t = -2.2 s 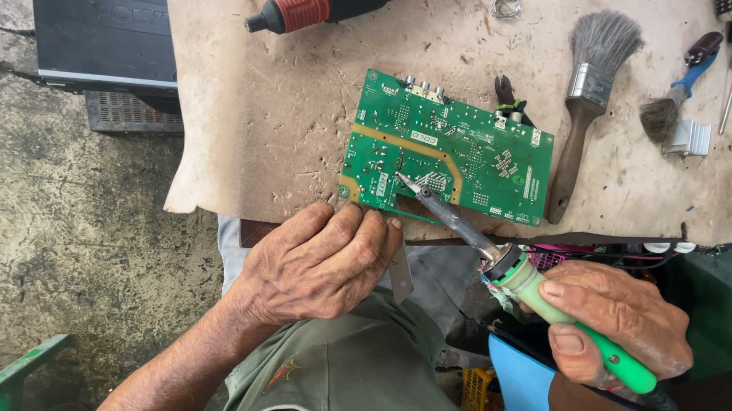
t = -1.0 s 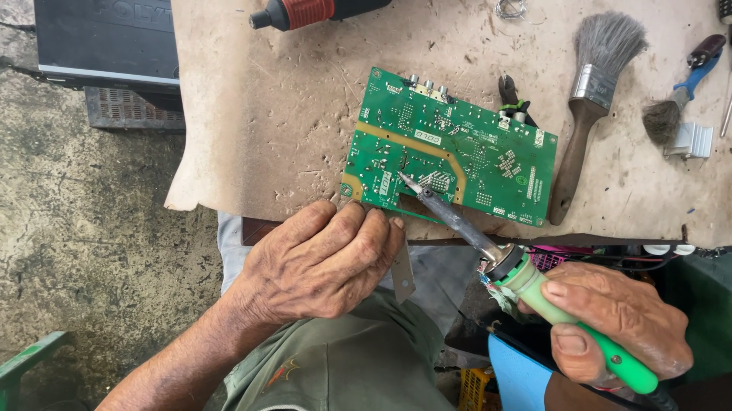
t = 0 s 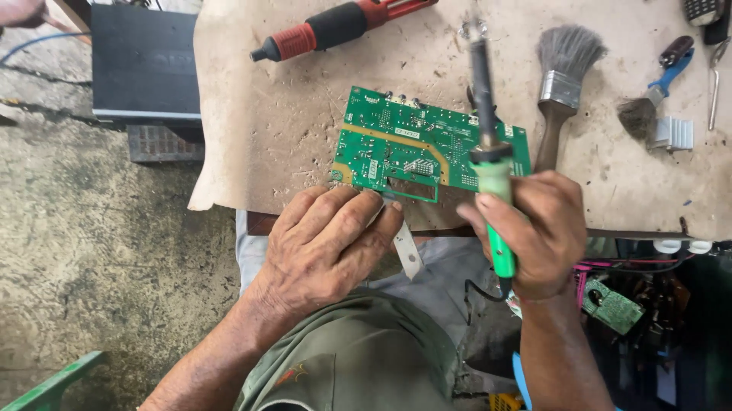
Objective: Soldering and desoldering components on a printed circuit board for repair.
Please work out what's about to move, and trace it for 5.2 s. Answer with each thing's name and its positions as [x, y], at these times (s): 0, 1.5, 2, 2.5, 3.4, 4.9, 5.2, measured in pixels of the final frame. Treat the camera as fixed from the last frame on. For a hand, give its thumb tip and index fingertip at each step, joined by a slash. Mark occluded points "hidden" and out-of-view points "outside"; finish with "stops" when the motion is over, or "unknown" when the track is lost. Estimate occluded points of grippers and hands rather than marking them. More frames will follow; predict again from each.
green circuit board: [430, 146] [442, 106] [449, 114] [441, 112] [443, 118] [443, 118] [443, 111]
green-handled soldering iron: [493, 169] [547, 70] [545, 81] [537, 87] [537, 99] [540, 99] [558, 96]
flat metal cutter blade: [404, 243] [367, 153] [381, 136] [370, 137] [368, 181] [307, 128] hidden
black and green pliers: [472, 100] [472, 100] [472, 100] [472, 100] [472, 100] [472, 100] [482, 124]
left hand: [391, 223]/[399, 208] [386, 163]/[392, 152] [407, 124]/[409, 128] [397, 116]/[395, 134] [418, 194]/[415, 179] [384, 170]/[407, 176] [474, 171]/[461, 164]
right hand: [462, 203]/[483, 199] [517, 103]/[550, 94] [516, 113]/[548, 103] [511, 117]/[537, 110] [506, 129]/[539, 121] [502, 133]/[542, 117] [521, 115]/[560, 97]

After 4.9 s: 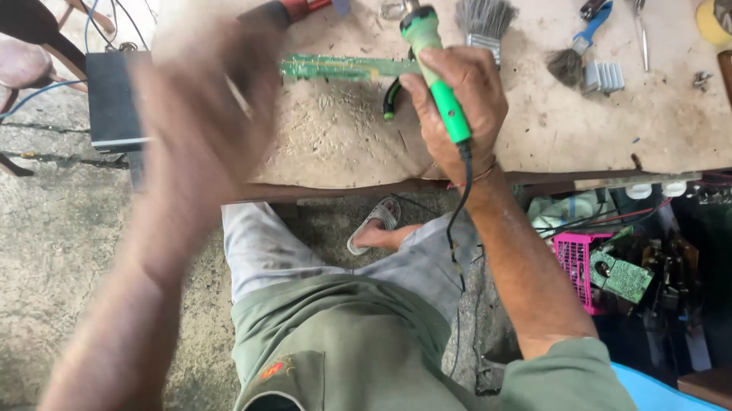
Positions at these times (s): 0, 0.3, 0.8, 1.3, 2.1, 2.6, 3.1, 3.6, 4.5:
green circuit board: [349, 69] [341, 58] [352, 29] [362, 17] [351, 58] [353, 58] [352, 53] [352, 54] [349, 60]
green-handled soldering iron: [424, 38] [430, 28] [449, 20] outside [430, 33] [430, 34] [432, 31] [431, 31] [426, 37]
flat metal cutter blade: [238, 96] hidden hidden hidden outside stops
black and green pliers: [395, 94] [411, 89] [421, 89] [387, 112] [278, 150] [295, 118] [304, 101] [304, 97] [297, 89]
left hand: [285, 104]/[310, 111] [402, 122]/[390, 118] [391, 91]/[387, 86] [345, 128]/[348, 123] [281, 167]/[276, 168] [299, 122]/[309, 138] [302, 96]/[309, 125] [305, 93]/[308, 126] [296, 90]/[295, 100]
right hand: [405, 76]/[429, 53] [409, 53]/[429, 27] [411, 15]/[439, 1] outside [416, 70]/[437, 47] [418, 71]/[437, 49] [420, 67]/[438, 44] [421, 66]/[439, 45] [416, 75]/[434, 52]

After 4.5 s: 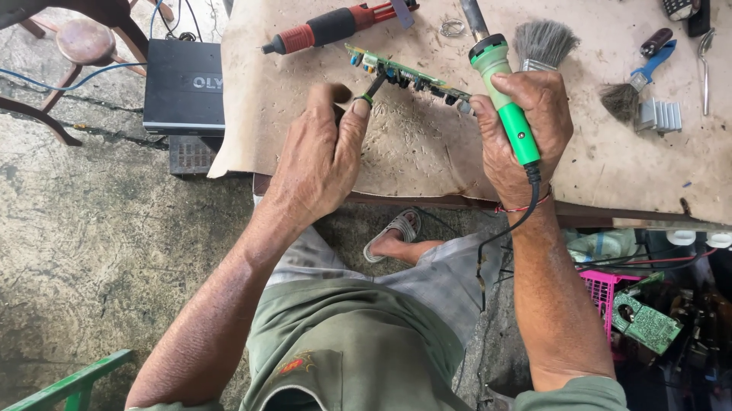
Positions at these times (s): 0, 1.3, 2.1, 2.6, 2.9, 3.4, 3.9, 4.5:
green circuit board: [412, 78] [400, 177] stops
green-handled soldering iron: [493, 64] [478, 305] [460, 304] [450, 304] [444, 305] [449, 307] [456, 300] [449, 297]
left hand: [361, 103]/[353, 110] [341, 242]/[321, 210] [342, 243]/[320, 212] [344, 246]/[323, 212] [344, 248]/[322, 213] [343, 250]/[321, 213] stops
right hand: [476, 99]/[498, 80] [489, 330]/[501, 312] [472, 337]/[477, 304] [461, 335]/[465, 312] [452, 337]/[458, 312] [459, 341]/[464, 315] [468, 330]/[477, 297] [464, 324]/[470, 298]

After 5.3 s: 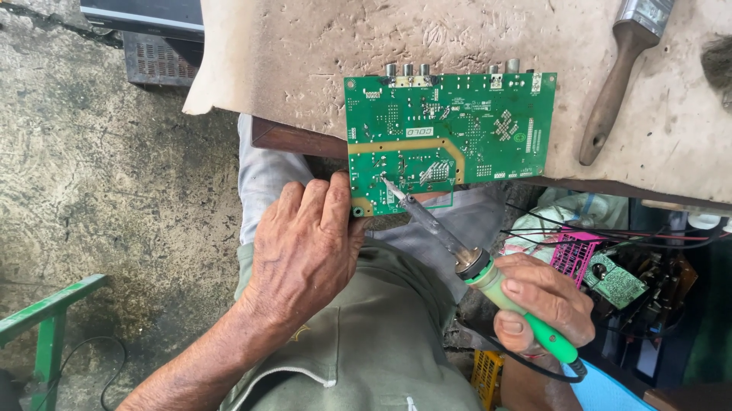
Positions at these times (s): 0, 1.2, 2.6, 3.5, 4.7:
green-handled soldering iron: [486, 280] [497, 267] [506, 274] [506, 275] [496, 290]
left hand: [360, 221]/[340, 177] [361, 227]/[341, 180] [365, 223]/[338, 180] [363, 226]/[336, 186] [364, 224]/[335, 198]
right hand: [503, 315]/[510, 287] [512, 301]/[520, 271] [523, 313]/[526, 281] [532, 316]/[531, 274] [510, 330]/[515, 297]

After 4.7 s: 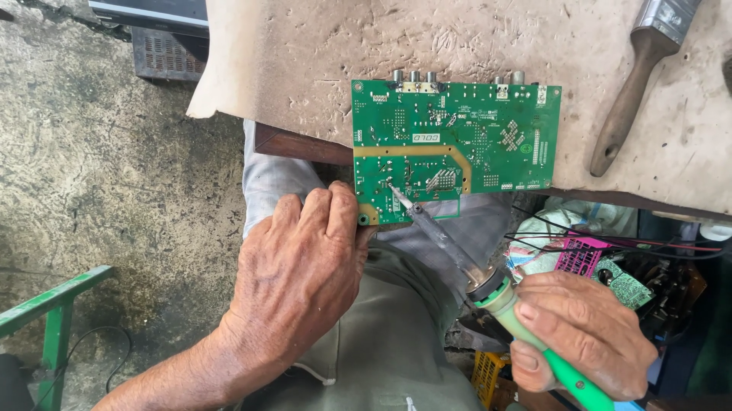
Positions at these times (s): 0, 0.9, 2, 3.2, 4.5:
green-handled soldering iron: [502, 301] [505, 297] [569, 292] [668, 179] [689, 160]
black and green pliers: hidden hidden [337, 231] [536, 13] outside
left hand: [368, 229]/[339, 202] [368, 228]/[340, 202] [349, 250]/[330, 238] [557, 39]/[509, 31] [444, 85]/[424, 8]
right hand: [515, 343]/[522, 310] [527, 339]/[533, 300] [595, 304]/[516, 293] [654, 212]/[691, 193] [662, 203]/[693, 180]

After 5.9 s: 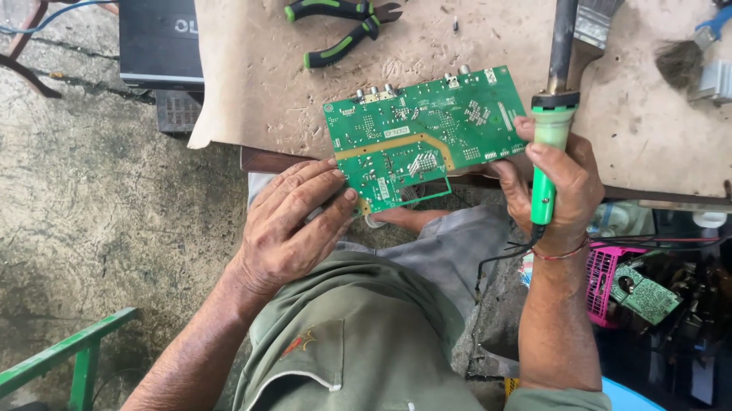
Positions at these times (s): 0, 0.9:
green-handled soldering iron: [552, 123] outside
left hand: [355, 207]/[354, 195] [352, 151]/[341, 104]
right hand: [500, 162]/[535, 150] [677, 177]/[712, 149]

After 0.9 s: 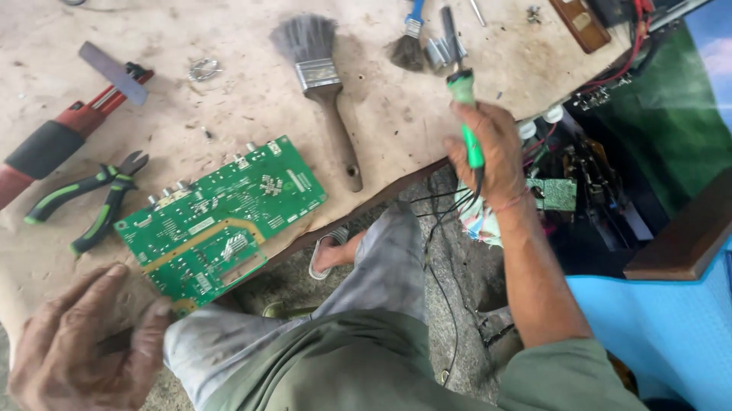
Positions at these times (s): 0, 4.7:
small blue-handled brush: [413, 27] [300, 79]
left hand: [162, 294]/[117, 268] [83, 255]/[58, 247]
right hand: [444, 141]/[451, 108] [257, 111]/[259, 109]

